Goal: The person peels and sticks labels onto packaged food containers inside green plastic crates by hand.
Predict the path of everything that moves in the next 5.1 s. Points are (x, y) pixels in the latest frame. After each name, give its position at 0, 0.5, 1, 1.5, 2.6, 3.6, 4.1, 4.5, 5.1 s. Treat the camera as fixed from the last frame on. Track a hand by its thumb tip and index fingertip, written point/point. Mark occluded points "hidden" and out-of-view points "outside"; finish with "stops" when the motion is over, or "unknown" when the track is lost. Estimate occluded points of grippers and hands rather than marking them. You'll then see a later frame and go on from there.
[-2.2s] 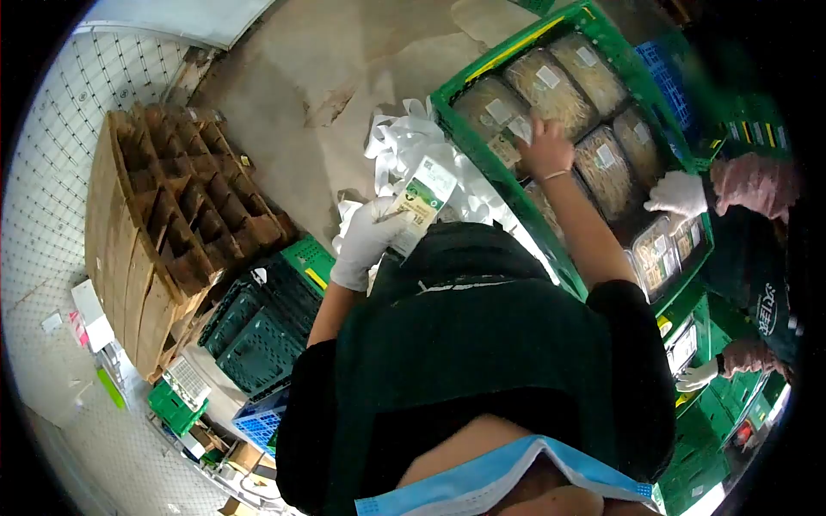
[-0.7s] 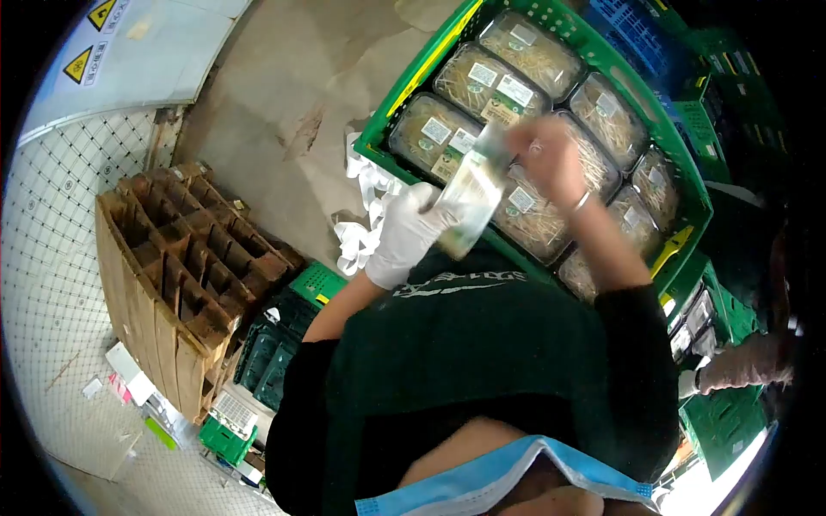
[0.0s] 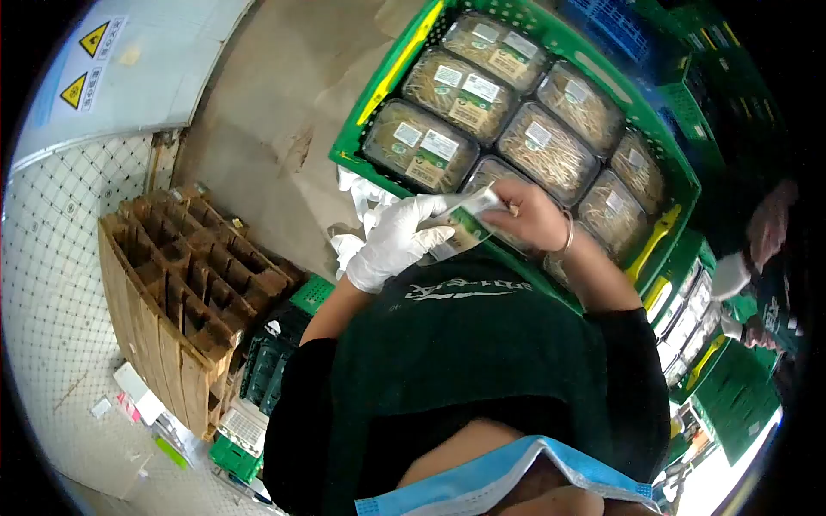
strip of green and white labels: (460, 224) (487, 239) (508, 265) (487, 263) (451, 263) (407, 234) (493, 281) (547, 315) (533, 301)
green and white label: (470, 217) (594, 118) (598, 121) (598, 121) (598, 121) (598, 121) (598, 121) (598, 121) hidden
green and white label: hidden hidden (525, 248) (558, 166) (559, 163) (559, 163) (559, 163) (559, 163) hidden
green and white label: hidden hidden hidden hidden (461, 253) (528, 219) (538, 239) (548, 262) hidden
green and white label: hidden hidden hidden hidden hidden hidden (504, 262) (558, 294) (592, 267)
left hand: (453, 226)/(464, 205) (483, 239)/(483, 239) (478, 266)/(480, 241) (465, 272)/(470, 261) (436, 264)/(443, 248) (398, 248)/(408, 241) (478, 278)/(481, 260) (540, 314)/(531, 300) (521, 314)/(522, 306)
right hand: (483, 218)/(486, 199) (600, 118)/(613, 101) (549, 261)/(548, 242) (565, 162)/(576, 146) (465, 267)/(471, 240) (531, 229)/(543, 204) (528, 273)/(535, 239) (593, 294)/(598, 285) (610, 266)/(624, 244)

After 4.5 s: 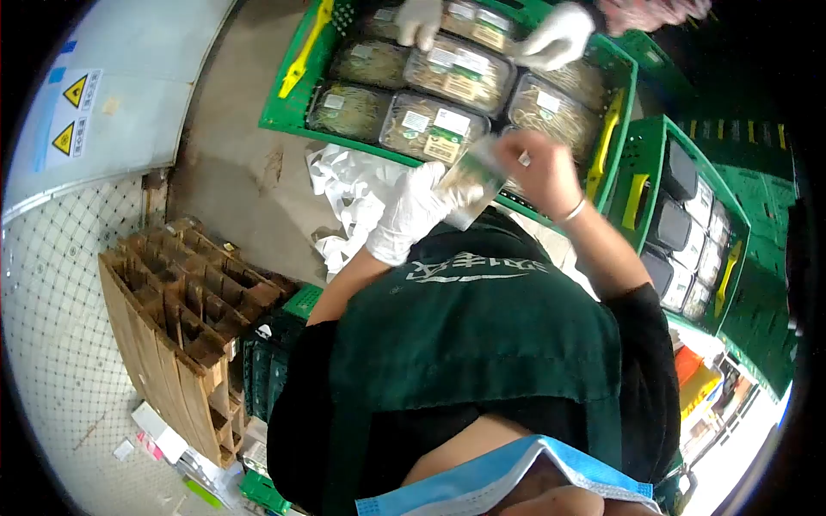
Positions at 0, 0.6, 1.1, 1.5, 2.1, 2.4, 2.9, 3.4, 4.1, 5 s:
strip of green and white labels: (467, 191) (458, 192) (513, 192) (507, 196) (474, 178) (484, 191) (470, 166) (412, 164) (279, 188) (274, 155)
green and white label: (475, 168) (546, 174) (552, 164) (552, 164) (552, 164) (552, 164) (552, 164) (552, 164) hidden hidden
green and white label: hidden hidden (516, 189) (510, 192) (568, 122) (571, 122) (571, 122) (571, 122) hidden hidden
green and white label: hidden hidden hidden hidden hidden (512, 171) (584, 69) (555, 42) hidden hidden
green and white label: hidden hidden hidden hidden hidden hidden hidden (423, 172) (313, 193) (355, 109)
left hand: (460, 193)/(448, 184) (446, 206)/(449, 202) (516, 208)/(520, 175) (502, 185)/(494, 189) (452, 192)/(455, 189) (466, 197)/(470, 175) (466, 173)/(461, 169) (405, 153)/(406, 136) (273, 187)/(277, 176) (262, 164)/(270, 157)
right hand: (509, 148)/(512, 138) (564, 165)/(570, 137) (527, 202)/(530, 179) (522, 182)/(528, 177) (576, 120)/(585, 101) (521, 181)/(522, 169) (596, 71)/(600, 60) (435, 151)/(438, 139) (274, 174)/(277, 165) (286, 139)/(287, 127)

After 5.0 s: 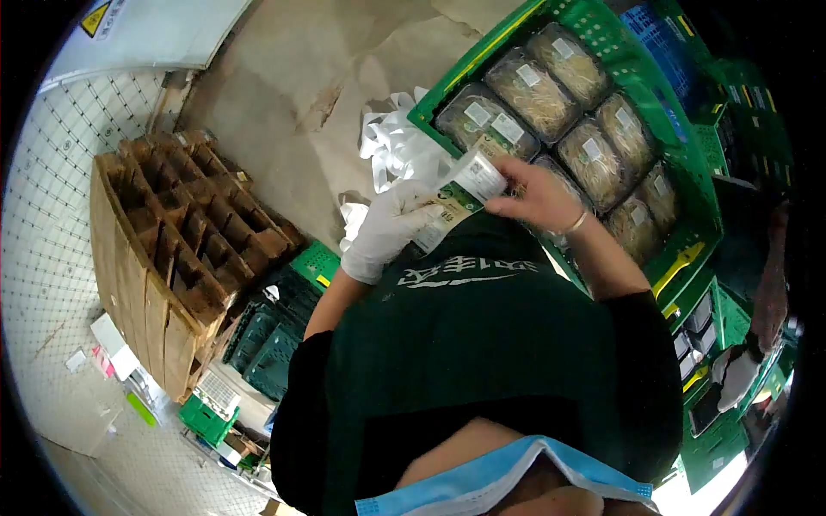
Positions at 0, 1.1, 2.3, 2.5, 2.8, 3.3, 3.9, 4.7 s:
strip of green and white labels: (454, 201) (503, 193) (512, 216) (541, 222) (550, 226) (485, 210) (470, 210) (460, 218)
green and white label: (467, 190) (548, 106) stops
green and white label: hidden (490, 190) (585, 72) stops
green and white label: hidden hidden (517, 203) (536, 218) (620, 151) (634, 138) stops
left hand: (433, 203)/(436, 190) (501, 199)/(501, 189) (501, 217)/(505, 195) (546, 213)/(543, 207) (533, 241)/(529, 231) (473, 226)/(475, 219) (457, 223)/(457, 218) (446, 234)/(447, 227)
right hand: (490, 202)/(483, 174) (522, 203)/(520, 189) (538, 217)/(534, 203) (546, 222)/(552, 211) (645, 159)/(648, 154) (620, 108)/(626, 98) (592, 74)/(594, 56) (537, 110)/(522, 101)

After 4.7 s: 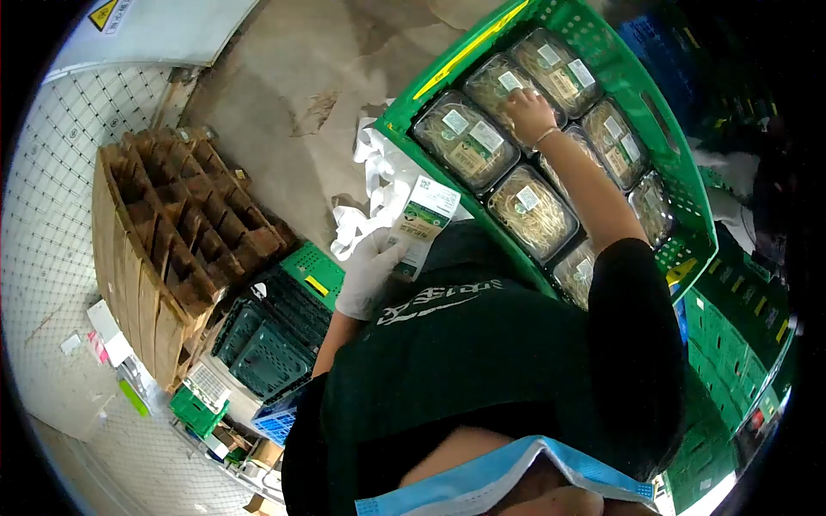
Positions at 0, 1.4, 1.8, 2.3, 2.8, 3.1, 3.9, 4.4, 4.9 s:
strip of green and white labels: (421, 227) (505, 252) (529, 288) (482, 282) (525, 305) (562, 322) (558, 315) (550, 295) (559, 307)
green and white label: hidden hidden (539, 272) (567, 216) (554, 233) stops
green and white label: hidden hidden hidden hidden (556, 304) (581, 324) (626, 327) stops
green and white label: hidden hidden hidden hidden hidden hidden (574, 309) (638, 268) (634, 265)
left hand: (405, 242)/(409, 235) (488, 258)/(488, 256) (512, 286)/(517, 269) (460, 287)/(464, 280) (515, 305)/(521, 282) (559, 321)/(551, 309) (547, 318)/(557, 296) (534, 293)/(535, 285) (543, 302)/(554, 279)
right hand: (517, 118)/(501, 108) (592, 189)/(608, 172) (564, 286)/(567, 271) (572, 226)/(581, 210) (560, 297)/(567, 284) (593, 316)/(601, 304) (582, 319)/(587, 305) (648, 271)/(655, 256) (590, 311)/(598, 294)

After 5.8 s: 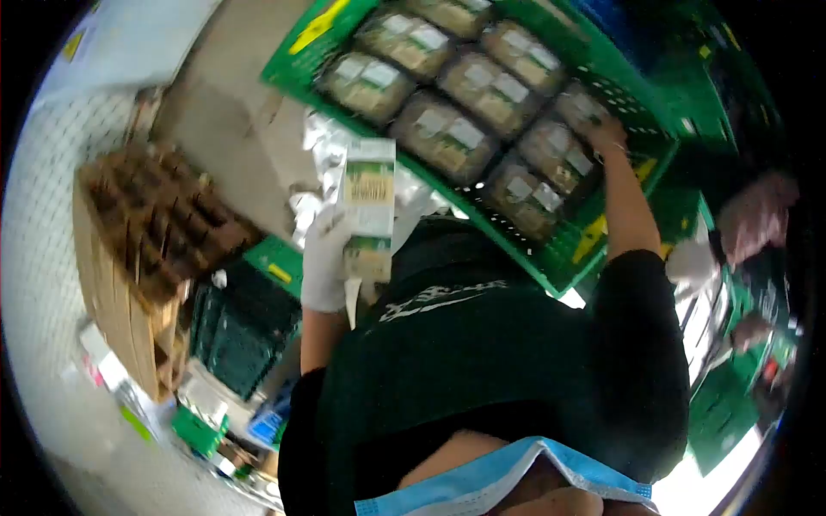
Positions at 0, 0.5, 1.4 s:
strip of green and white labels: (368, 209) (387, 335) (548, 427)
left hand: (359, 215)/(370, 202) (374, 353)/(372, 330) (554, 421)/(554, 413)
right hand: (586, 125)/(607, 113) (407, 316)/(393, 269) (565, 425)/(568, 421)

